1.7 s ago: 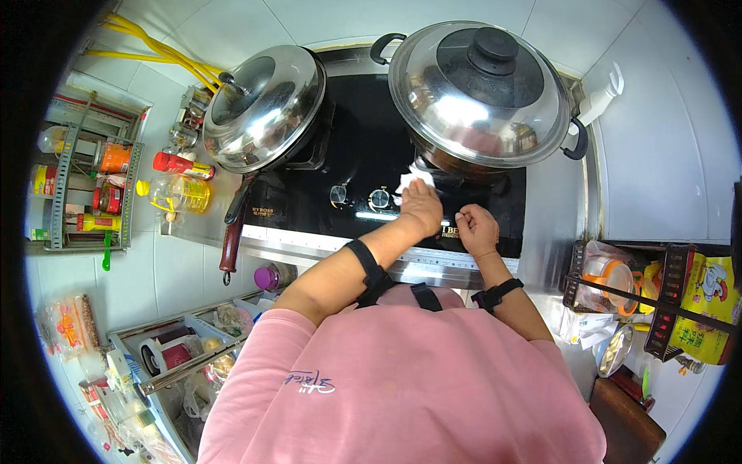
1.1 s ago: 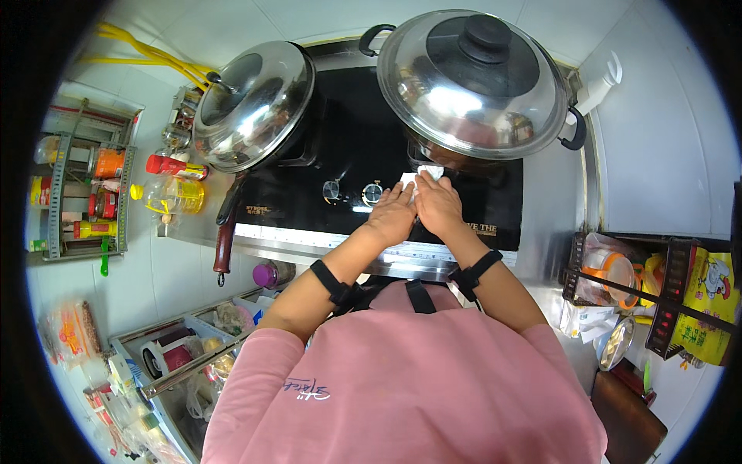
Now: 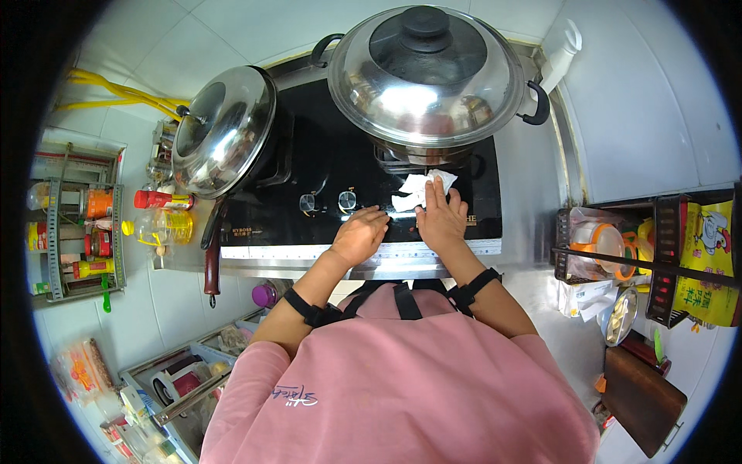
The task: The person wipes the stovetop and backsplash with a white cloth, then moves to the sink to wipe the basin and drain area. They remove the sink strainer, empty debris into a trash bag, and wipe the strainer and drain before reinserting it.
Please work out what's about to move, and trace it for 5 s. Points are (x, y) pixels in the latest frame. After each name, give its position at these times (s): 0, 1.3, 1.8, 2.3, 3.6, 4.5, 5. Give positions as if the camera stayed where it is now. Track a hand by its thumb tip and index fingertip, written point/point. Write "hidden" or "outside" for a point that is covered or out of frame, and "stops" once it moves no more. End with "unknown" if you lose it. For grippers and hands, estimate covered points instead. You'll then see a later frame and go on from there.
white cloth: (422, 189) (409, 188) (405, 182) (448, 184) (460, 185) (372, 178) (450, 190)
left hand: (383, 229)/(385, 218) (369, 238)/(369, 229) (354, 247)/(355, 238) (356, 255)/(357, 249) (347, 264)/(347, 259) (343, 266)/(343, 262) (338, 259)/(338, 254)
right hand: (420, 210)/(431, 184) (411, 208)/(422, 182) (388, 203)/(403, 185) (447, 195)/(454, 186) (448, 208)/(459, 192) (392, 196)/(371, 188) (454, 221)/(441, 197)

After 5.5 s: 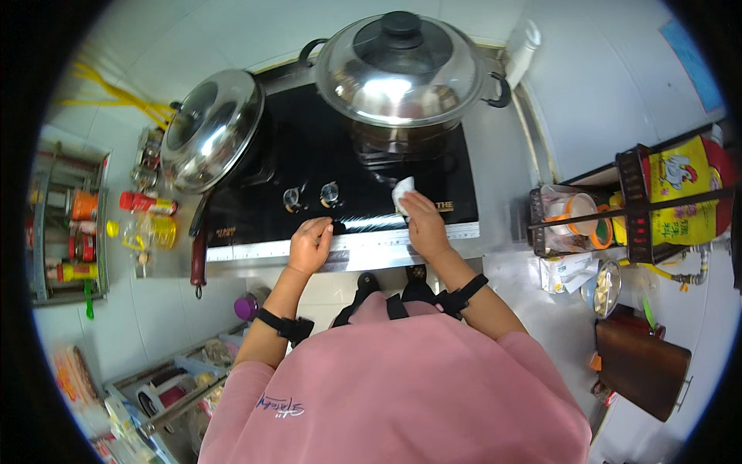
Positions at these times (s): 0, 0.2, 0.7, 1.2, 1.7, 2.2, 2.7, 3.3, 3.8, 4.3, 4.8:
white cloth: (402, 193) (425, 186) (440, 158) (428, 176) (415, 198) (286, 162) (293, 144) (289, 157) (295, 150) (340, 111) (337, 101)
left hand: (330, 226)/(329, 221) (341, 217)/(339, 205) (343, 228)/(342, 210) (348, 230)/(346, 211) (353, 229)/(349, 213) (253, 271)/(252, 266) (252, 293)/(252, 292) (258, 240)/(258, 239) (250, 230)/(244, 222) (258, 232)/(248, 225) (259, 237)/(253, 230)
right hand: (410, 216)/(400, 202) (427, 211)/(423, 193) (446, 174)/(440, 159) (452, 146)/(450, 136) (422, 198)/(413, 190) (298, 172)/(287, 169) (292, 160)/(290, 146) (290, 165)/(287, 155) (297, 154)/(291, 145) (342, 106)/(351, 105) (289, 102)/(290, 104)

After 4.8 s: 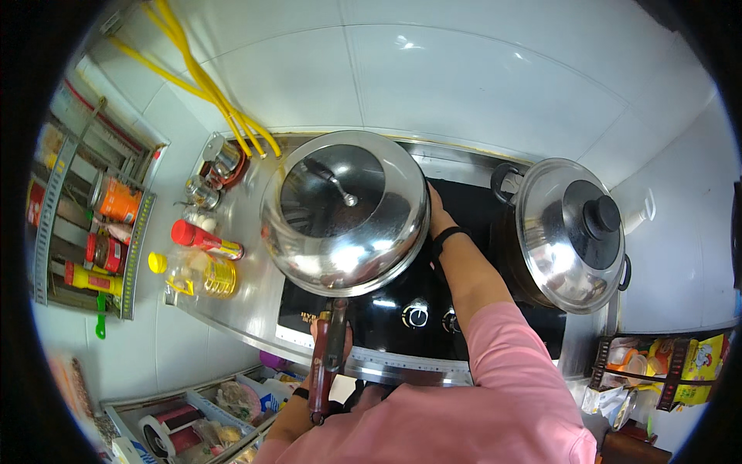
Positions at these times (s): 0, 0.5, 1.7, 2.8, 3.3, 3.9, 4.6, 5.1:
white cloth: (460, 205) (460, 194) (460, 164) (469, 102) (456, 129) (450, 133) (457, 172) (457, 172)
left hand: (342, 324)/(335, 313) (344, 322)/(338, 323) (345, 327)/(341, 326) (347, 324)/(336, 309) (349, 327)/(337, 314) (346, 326)/(334, 320) (311, 300)/(313, 294) (249, 186)/(247, 183)
right hand: (408, 185)/(405, 185) (479, 184)/(475, 187) (443, 171)/(447, 170) (472, 102)/(481, 101) (465, 126)/(469, 130) (453, 130)/(458, 132) (410, 280)/(417, 290) (376, 339)/(400, 354)

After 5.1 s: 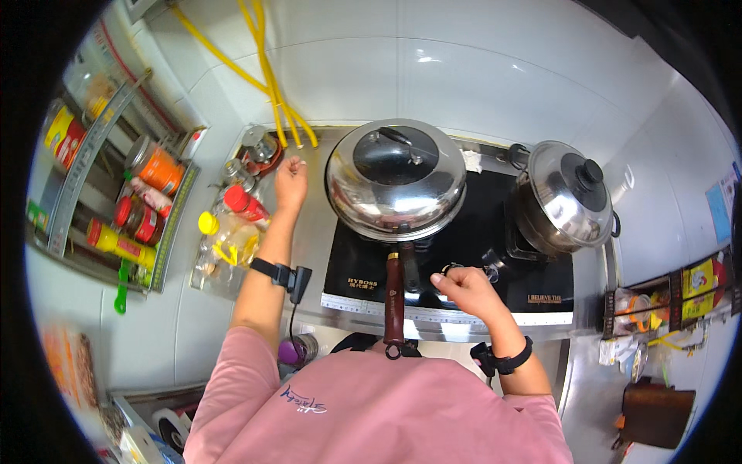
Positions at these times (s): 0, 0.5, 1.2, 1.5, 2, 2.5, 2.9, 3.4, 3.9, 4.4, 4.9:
white cloth: (472, 161) (472, 161) (472, 161) (477, 169) (463, 165) (389, 151) (331, 147) (334, 147) (325, 168) (315, 191) (272, 93)
left hand: (303, 163)/(298, 161) (350, 143)/(350, 135) (421, 163)/(438, 156) (461, 190)/(474, 180) (451, 180)/(462, 172) (381, 172)/(389, 157) (344, 165)/(335, 157) (335, 163)/(337, 151) (356, 177)/(364, 171) (314, 184)/(315, 182) (260, 93)/(271, 84)
right hand: (435, 275)/(453, 292) (396, 326)/(402, 332) (410, 348)/(410, 354) (426, 354)/(419, 358) (452, 373)/(445, 375) (467, 381)/(461, 382) (466, 387)/(459, 385) (453, 400)/(451, 400) (455, 380)/(452, 381) (464, 380)/(461, 379) (460, 428)/(458, 431)

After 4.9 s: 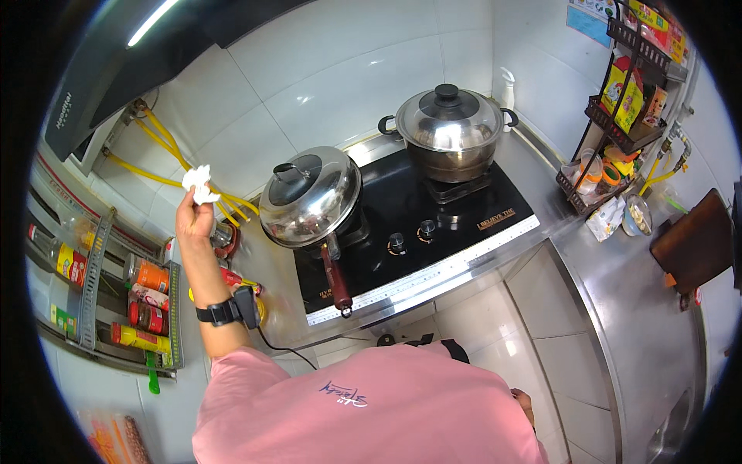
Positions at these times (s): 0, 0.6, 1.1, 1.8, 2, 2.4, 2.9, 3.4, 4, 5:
white cloth: (199, 184) (507, 243) (468, 210) (481, 238) (554, 266) (649, 391) (667, 437) (675, 411) (665, 410) (662, 408)
steel wool scrubber: hidden hidden hidden hidden hidden hidden (652, 446) (652, 446) (645, 440) (639, 435)
left hand: (192, 188)/(197, 180) (498, 231)/(506, 224) (460, 208)/(467, 195) (473, 241)/(481, 232) (539, 261)/(548, 253) (646, 377)/(648, 379) (668, 422)/(667, 426) (675, 402)/(675, 403) (663, 404)/(661, 405) (661, 400)/(658, 402)
right hand: (512, 383)/(511, 387) (534, 300)/(525, 290) (483, 222)/(483, 212) (489, 245)/(488, 239) (554, 272)/(554, 267) (643, 397)/(644, 394) (662, 444)/(660, 444) (661, 424)/(660, 425) (649, 439)/(649, 435) (642, 448)/(642, 443)

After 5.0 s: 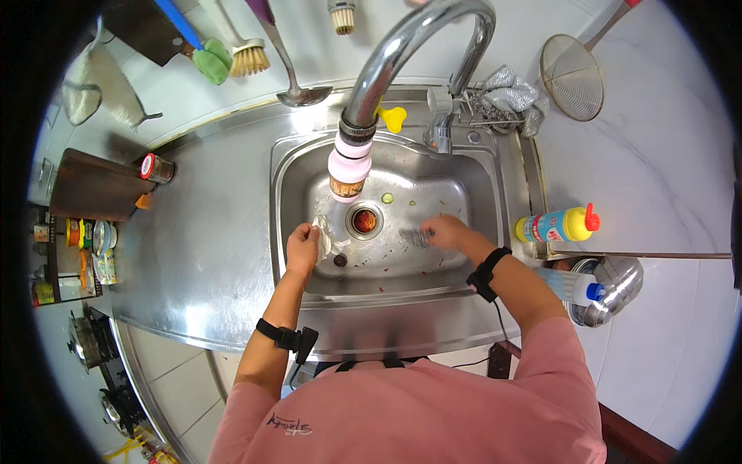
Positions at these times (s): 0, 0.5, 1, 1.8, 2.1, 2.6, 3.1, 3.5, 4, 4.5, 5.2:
white cloth: (322, 238) (320, 239) (314, 245) (422, 225) (465, 230) (424, 192) (392, 186) (355, 190) (326, 226) (341, 245) (341, 250)
steel wool scrubber: (415, 237) (493, 161) (478, 113) (508, 118) hidden hidden hidden hidden hidden hidden hidden
left hand: (318, 228)/(321, 231) (316, 228)/(319, 232) (310, 231)/(313, 235) (295, 242)/(292, 232) (287, 264)/(281, 248) (290, 265)/(283, 250) (291, 266)/(284, 251) (290, 265)/(284, 251) stops
right hand: (435, 251)/(427, 245) (506, 168)/(496, 154) (492, 125)/(480, 115) (419, 218)/(420, 223) (465, 218)/(475, 213) (429, 189)/(435, 184) (398, 185)/(400, 177) (366, 191)/(366, 184) (333, 223)/(326, 222) (346, 238)/(337, 240) (355, 266)/(351, 267)

